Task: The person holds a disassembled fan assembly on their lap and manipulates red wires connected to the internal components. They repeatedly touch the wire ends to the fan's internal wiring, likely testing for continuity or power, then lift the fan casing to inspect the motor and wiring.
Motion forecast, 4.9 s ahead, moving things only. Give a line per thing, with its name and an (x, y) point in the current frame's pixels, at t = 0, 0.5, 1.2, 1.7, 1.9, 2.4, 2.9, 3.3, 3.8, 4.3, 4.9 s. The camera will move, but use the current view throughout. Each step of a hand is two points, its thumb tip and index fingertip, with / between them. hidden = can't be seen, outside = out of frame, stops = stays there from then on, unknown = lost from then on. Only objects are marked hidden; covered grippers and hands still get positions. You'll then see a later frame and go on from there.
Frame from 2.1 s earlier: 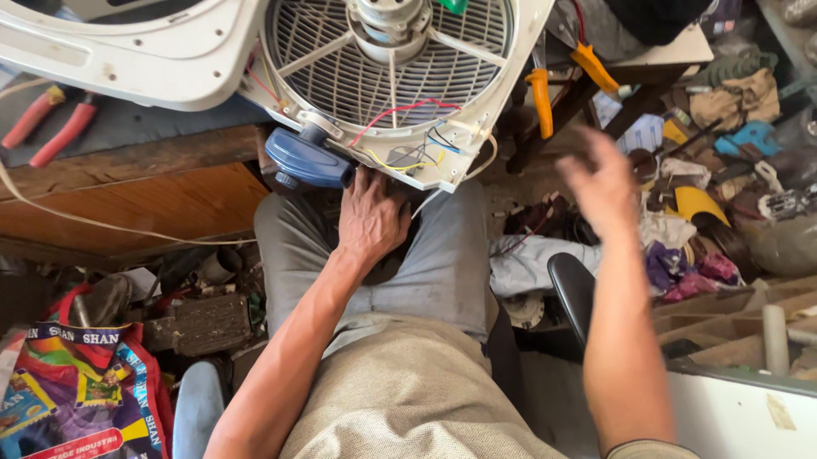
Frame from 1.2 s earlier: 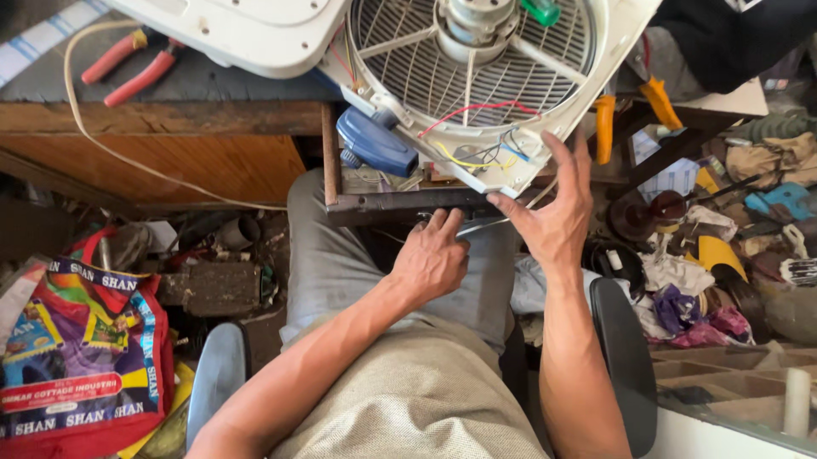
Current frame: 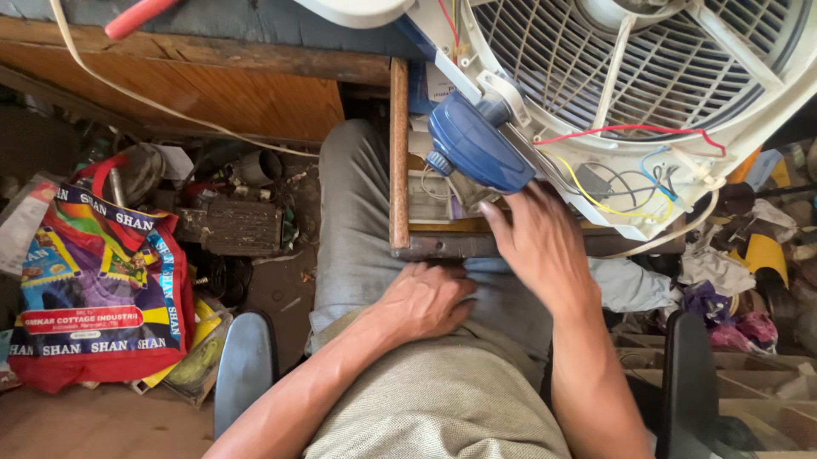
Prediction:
wooden drawer: (511, 204) (511, 204) (511, 204) (511, 204) (511, 204) (511, 204) (511, 204) (511, 204) (511, 204) (511, 204) (533, 230)
small white plastic box: hidden hidden (489, 203) (584, 200) (689, 127) outside outside outside hidden hidden hidden
left hand: (467, 310)/(468, 294) (445, 293)/(448, 266) (444, 253)/(449, 230) (445, 245)/(450, 225) (445, 244)/(450, 225) (446, 242)/(452, 225) (448, 249)/(455, 235) (444, 270)/(453, 255) (445, 309)/(454, 276) (440, 317)/(446, 285) (458, 278)/(439, 270)
right hand: (484, 207)/(500, 182) (496, 187)/(505, 153) (520, 226)/(516, 199) (621, 210)/(662, 177) (761, 132)/(766, 115) outside outside outside outside (752, 284)/(777, 259) (640, 281)/(699, 241)

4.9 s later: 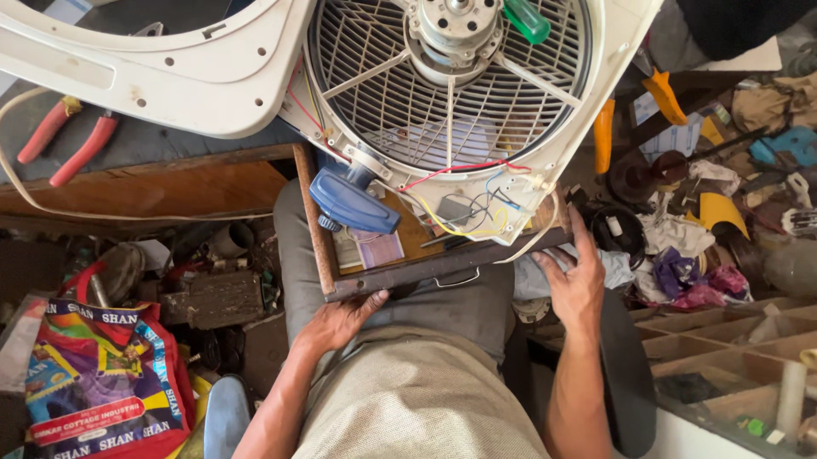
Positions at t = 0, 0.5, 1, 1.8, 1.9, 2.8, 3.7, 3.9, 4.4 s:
wooden drawer: (428, 236) (420, 202) (413, 180) (404, 168) (404, 168) (404, 168) (404, 168) (404, 168) hidden
left hand: (381, 294)/(375, 289) (365, 255)/(361, 255) (361, 237)/(364, 222) (310, 226)/(287, 192) (361, 233)/(326, 178) (432, 199)/(446, 130) (416, 248)/(422, 134) (413, 248)/(419, 131) (414, 242)/(419, 145)
right hand: (537, 254)/(571, 207) (523, 203)/(545, 174) (513, 204)/(540, 177) (589, 192)/(613, 162) (537, 206)/(570, 154) (452, 222)/(456, 198) (439, 207)/(434, 191) (443, 208)/(437, 193) (449, 201)/(437, 186)

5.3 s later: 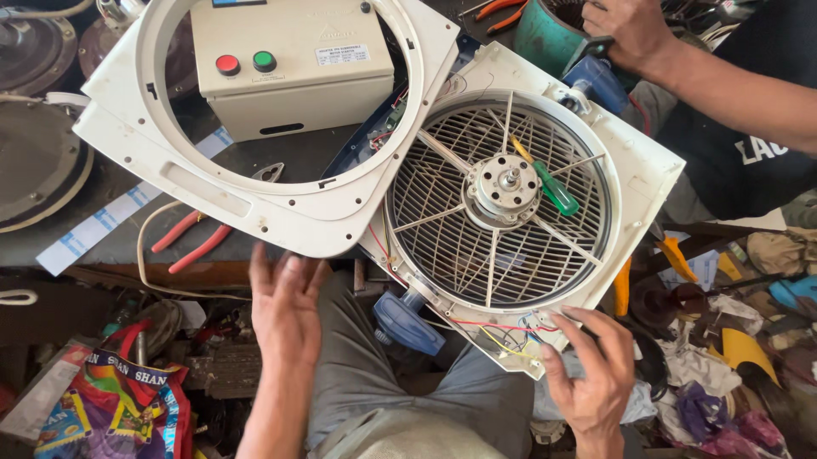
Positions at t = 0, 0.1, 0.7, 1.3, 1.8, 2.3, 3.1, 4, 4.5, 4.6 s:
open box fan assembly with motor: (500, 196) (500, 196) (500, 196) (507, 204) (502, 205) (501, 200) (507, 202) (519, 250) (525, 260) (528, 260)
white fan cover with round opening: (274, 96) (274, 96) (266, 66) (256, 66) (254, 85) (256, 48) (272, 46) (275, 73) (277, 84) (276, 87)
bunch of red, white and blue wires: hidden hidden (444, 91) (444, 91) (444, 91) (444, 91) (444, 91) (464, 124) stops
left hand: (298, 264)/(261, 240) (294, 251)/(282, 226) (256, 206)/(260, 189) (239, 202)/(241, 181) (253, 192)/(257, 174) (251, 193)/(258, 172) (274, 192)/(276, 168) (285, 196)/(283, 172) (296, 206)/(278, 176) (298, 207)/(277, 178)
right hand: (541, 342)/(555, 316) (555, 342)/(570, 318) (591, 342)/(610, 320) (586, 348)/(582, 315) (570, 349)/(583, 308) (562, 339)/(563, 302) (564, 351)/(570, 309) (564, 403)/(565, 365) (573, 400)/(573, 363) (575, 401)/(577, 361)

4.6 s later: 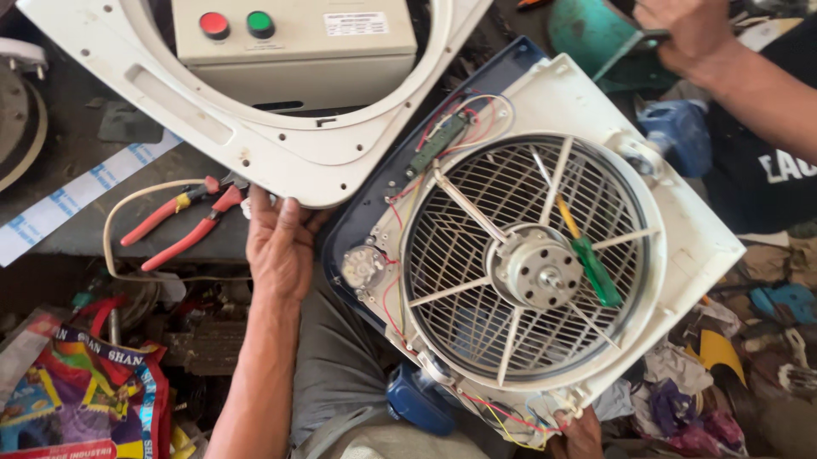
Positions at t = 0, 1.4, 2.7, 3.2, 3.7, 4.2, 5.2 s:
open box fan assembly with motor: (529, 265) (529, 270) (521, 251) (519, 251) (529, 248) (528, 247) (514, 239)
white fan cover with round opening: (274, 57) (269, 58) (264, 83) stops
bunch of red, white and blue wires: (480, 122) (485, 122) (446, 116) (419, 139) (412, 152) (413, 150) (398, 140)
left hand: (292, 200)/(268, 162) (339, 230)/(290, 189) (326, 251)/(312, 218) (327, 283)/(327, 249) (355, 238)/(361, 200) (359, 236)/(348, 184) (358, 229)/(345, 177)
right hand: (560, 411)/(565, 369) (561, 403)/(561, 364) (579, 377)/(576, 341) (604, 360)/(600, 322) (631, 330)/(613, 300) (627, 329)/(613, 299) (620, 329)/(613, 298)

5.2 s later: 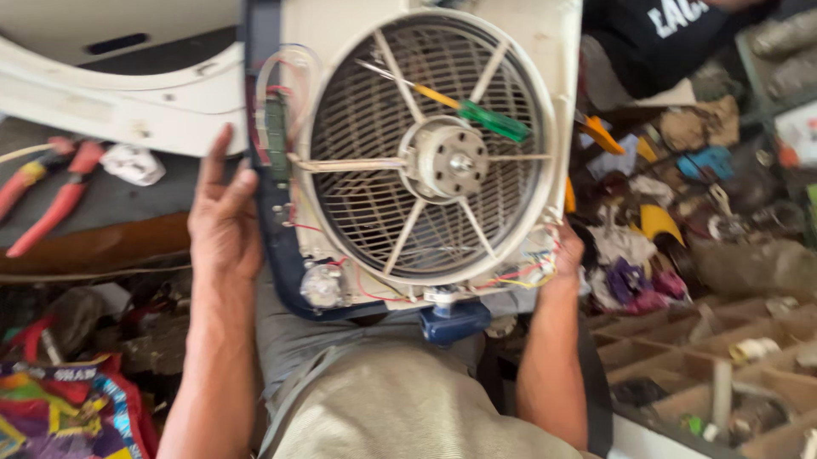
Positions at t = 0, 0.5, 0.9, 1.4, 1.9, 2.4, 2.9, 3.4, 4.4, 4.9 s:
open box fan assembly with motor: (437, 161) (434, 161) (434, 159) (432, 160) (433, 162) (427, 162) (432, 168) (432, 166) (394, 114) (383, 103)
bunch of red, white and blue wires: (287, 83) (278, 79) (276, 79) (277, 78) (280, 81) (277, 83) (285, 95) (287, 102) (234, 115) (228, 117)
left hand: (257, 179)/(230, 129) (255, 170)/(231, 122) (255, 166)/(231, 119) (253, 164)/(228, 119) (258, 167)/(233, 119) (255, 165)/(237, 118) (251, 169)/(236, 127) (247, 181)/(232, 141) (229, 210)/(215, 176) (236, 211)/(211, 179)
right hand: (555, 222)/(545, 197) (549, 228)/(537, 196) (549, 228)/(537, 193) (548, 227)/(535, 194) (550, 229)/(538, 194) (549, 228)/(536, 197) (547, 230)/(535, 194) (554, 210)/(543, 186) (537, 103)/(526, 77) (516, 82)/(510, 41)

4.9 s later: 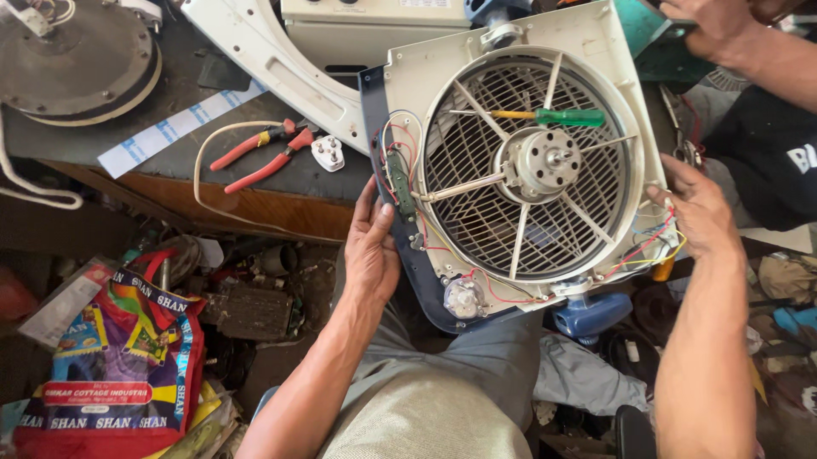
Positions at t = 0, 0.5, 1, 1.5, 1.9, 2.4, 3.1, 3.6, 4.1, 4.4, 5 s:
bunch of red, white and blue wires: (401, 138) (401, 134) (401, 134) (402, 130) (405, 130) (407, 138) (411, 148) stops
right hand: (648, 190)/(651, 156) (600, 170)/(606, 127) (406, 155)/(398, 98) (407, 137)/(402, 101) (406, 143)/(396, 101) (418, 171)/(404, 110) (427, 135)/(415, 127) (443, 144)/(443, 141) (451, 159)/(447, 151) (446, 157)/(442, 142) (451, 160)/(448, 137)

